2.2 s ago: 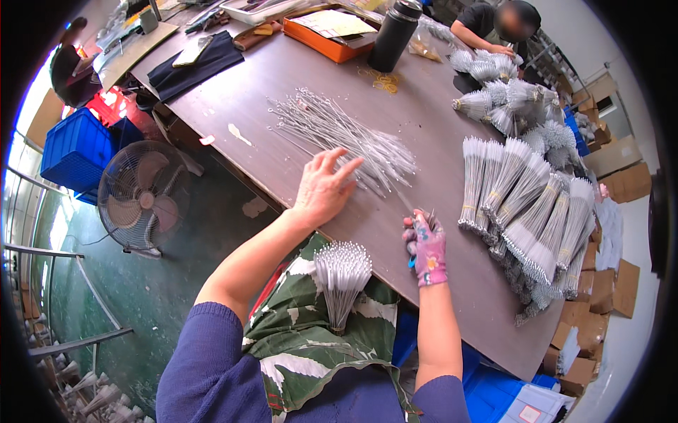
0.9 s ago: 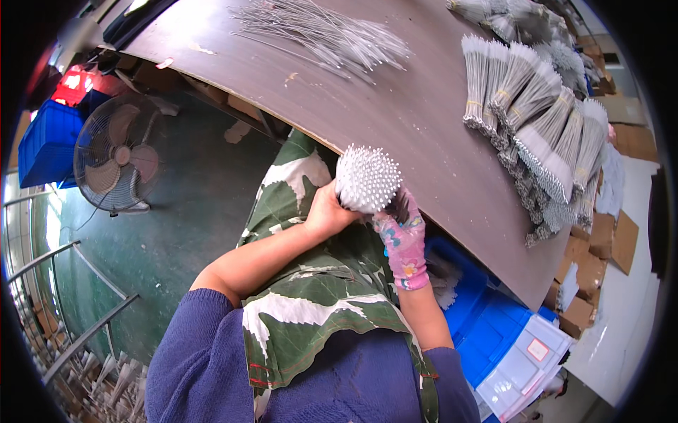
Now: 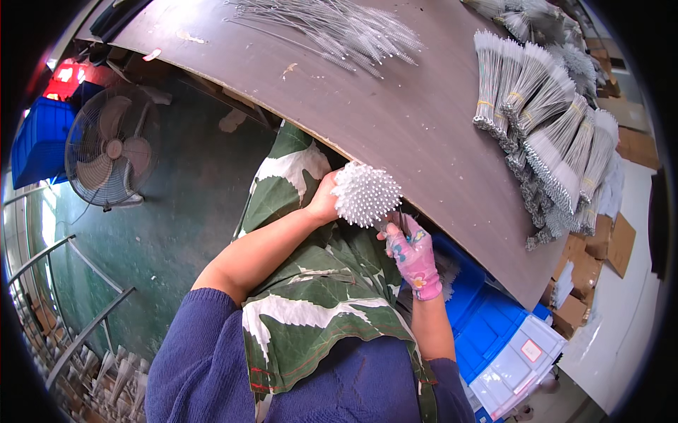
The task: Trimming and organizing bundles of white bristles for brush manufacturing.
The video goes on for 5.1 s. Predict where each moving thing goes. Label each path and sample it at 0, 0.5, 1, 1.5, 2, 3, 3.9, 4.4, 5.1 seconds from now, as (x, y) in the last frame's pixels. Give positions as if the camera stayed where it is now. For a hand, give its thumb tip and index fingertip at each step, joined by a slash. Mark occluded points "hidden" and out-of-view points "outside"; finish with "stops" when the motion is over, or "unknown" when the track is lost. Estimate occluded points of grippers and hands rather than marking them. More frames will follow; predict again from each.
bundle of white wire brushes: (366, 197) (366, 189) (367, 185) (376, 192) (373, 185) (376, 189) (377, 190) (376, 193) (370, 195)
thread snips with blue handle: (402, 223) (412, 220) (392, 160) (404, 163) (478, 156) (461, 135) (510, 92) (458, 89) (404, 213)
single thin white wire brush: hidden hidden hidden hidden (398, 148) (403, 159) (487, 24) hidden hidden
left hand: (358, 185)/(366, 175) (363, 195)/(370, 184) (370, 207)/(374, 188) (376, 228)/(369, 205) (371, 219)/(370, 203) (375, 223)/(360, 180) (378, 223)/(353, 165) (378, 225)/(362, 178) (367, 204)/(372, 192)
right hand: (390, 224)/(386, 217) (398, 221)/(398, 211) (382, 170)/(388, 157) (392, 172)/(395, 160) (456, 152)/(452, 144) (428, 144)/(430, 130) (519, 65)/(520, 62) (436, 83)/(434, 77) (376, 223)/(400, 184)

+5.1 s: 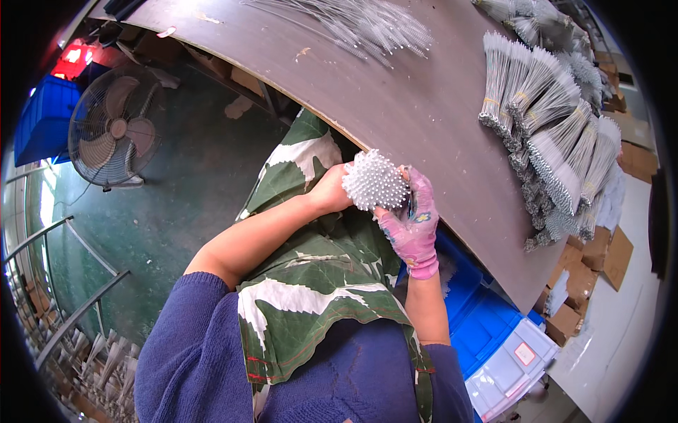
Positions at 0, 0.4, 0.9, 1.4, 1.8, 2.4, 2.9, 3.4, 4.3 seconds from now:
bundle of white wire brushes: (374, 182) (374, 185) (379, 192) (380, 196) (381, 197) (385, 195) (387, 195) (390, 197) hidden
thread snips with blue handle: (407, 201) (408, 201) (397, 228) (391, 227) (390, 227) (398, 227) (394, 230) (400, 230) (400, 230)
right hand: (379, 210)/(405, 173) (385, 211)/(411, 173) (409, 220)/(383, 229) (399, 217)/(382, 229) (396, 213)/(382, 229) (404, 212)/(391, 230) (396, 222)/(396, 234) (401, 222)/(402, 235) (400, 225)/(404, 236)

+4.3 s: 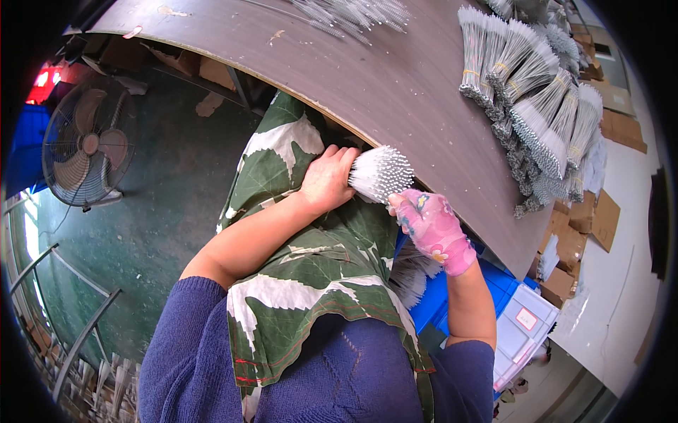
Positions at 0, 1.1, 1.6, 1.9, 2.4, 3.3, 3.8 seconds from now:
bundle of white wire brushes: hidden hidden (376, 176) (379, 173) (381, 160) (391, 158) (394, 159)
thread snips with blue handle: (393, 207) (403, 190) (394, 186) (418, 160) (424, 170) (421, 211) (401, 209)
right hand: (393, 202)/(397, 213) (402, 179)/(415, 192) (390, 184)/(415, 198) (404, 176)/(404, 180) (412, 172)/(411, 154) (414, 206)/(413, 180) (410, 193)/(391, 216)

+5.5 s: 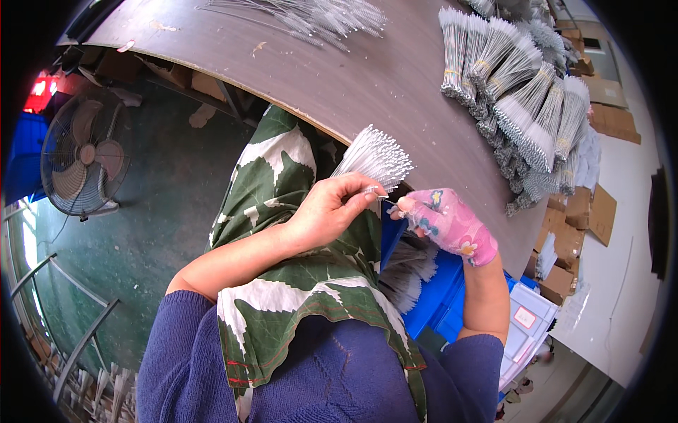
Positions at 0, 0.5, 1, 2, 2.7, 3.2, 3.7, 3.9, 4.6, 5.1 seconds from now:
bundle of white wire brushes: (371, 162) (372, 162) (375, 164) (375, 164) (363, 164) (348, 163) (346, 170) (349, 171) stops
thread snips with blue handle: (396, 207) (396, 206) (402, 209) (398, 209) (407, 174) (389, 187) (397, 182) (405, 182) (392, 172) (391, 172)
left hand: (373, 195)/(381, 195) (374, 197)/(382, 194) (378, 205)/(385, 204) (377, 198)/(387, 196) (365, 202)/(340, 152) (346, 175)/(353, 164) (344, 180)/(349, 167) stops
right hand: (404, 203)/(401, 216) (404, 199)/(402, 218) (409, 203)/(410, 215) (403, 202)/(399, 220) (389, 179)/(392, 161) (368, 190)/(382, 161) (387, 188)/(385, 170) (415, 170)/(397, 178) (391, 162)/(404, 178) (389, 162)/(404, 175)

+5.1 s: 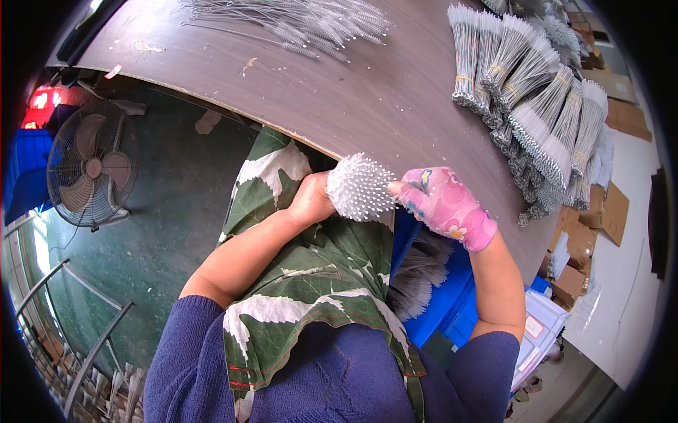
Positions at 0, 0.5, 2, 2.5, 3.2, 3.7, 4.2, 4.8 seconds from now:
bundle of white wire brushes: (359, 188) (361, 190) (363, 176) (348, 168) (350, 187) (332, 212) (345, 195) (354, 200)
thread snips with blue handle: (396, 195) (398, 196) (426, 172) (465, 71) (394, 213) (377, 237) (390, 239) (415, 233)
single thin white wire brush: hidden hidden (389, 176) (458, 23) hidden hidden hidden hidden
left hand: (351, 197)/(351, 185) (350, 198)/(350, 184) (359, 201)/(354, 179) (352, 190)/(355, 164) (351, 188)/(358, 172) (337, 208)/(348, 189) (340, 201)/(354, 186) (345, 212)/(348, 196)
right hand: (394, 187)/(410, 197) (393, 188)/(409, 201) (415, 170)/(421, 158) (484, 42)/(483, 42) (360, 230)/(380, 169) (349, 254)/(369, 194) (372, 251)/(387, 204) (426, 236)/(406, 219)

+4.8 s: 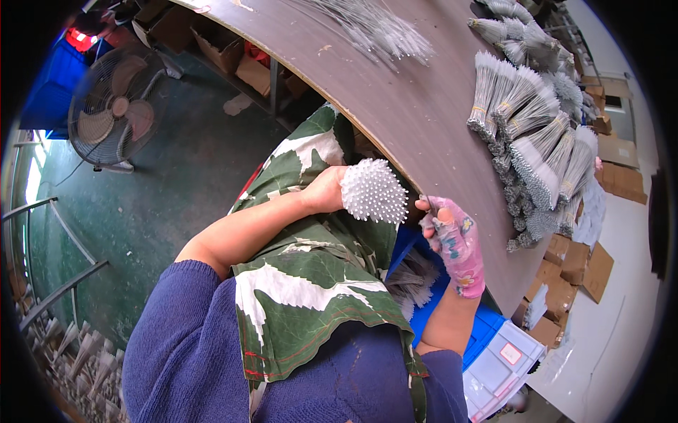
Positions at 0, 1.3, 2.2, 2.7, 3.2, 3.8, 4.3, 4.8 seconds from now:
bundle of white wire brushes: (372, 191) (371, 160) (277, 131) (275, 133) (267, 131) stops
thread snips with blue handle: (431, 211) (444, 173) (366, 90) (360, 92) (346, 158) (318, 150) (329, 153) (369, 119)
left hand: (362, 200)/(367, 187) (380, 195)/(373, 158) (302, 151)/(298, 125) (305, 154)/(298, 126) (297, 147)/(286, 127) (299, 151)/(290, 127) (294, 149)/(286, 128) (291, 153)/(285, 131)
right hand: (443, 211)/(423, 203) (414, 183)/(428, 146) (344, 107)/(341, 86) (336, 107)/(328, 85) (358, 138)/(333, 135) (326, 136)/(312, 148) (340, 142)/(322, 149) (374, 95)/(347, 91)

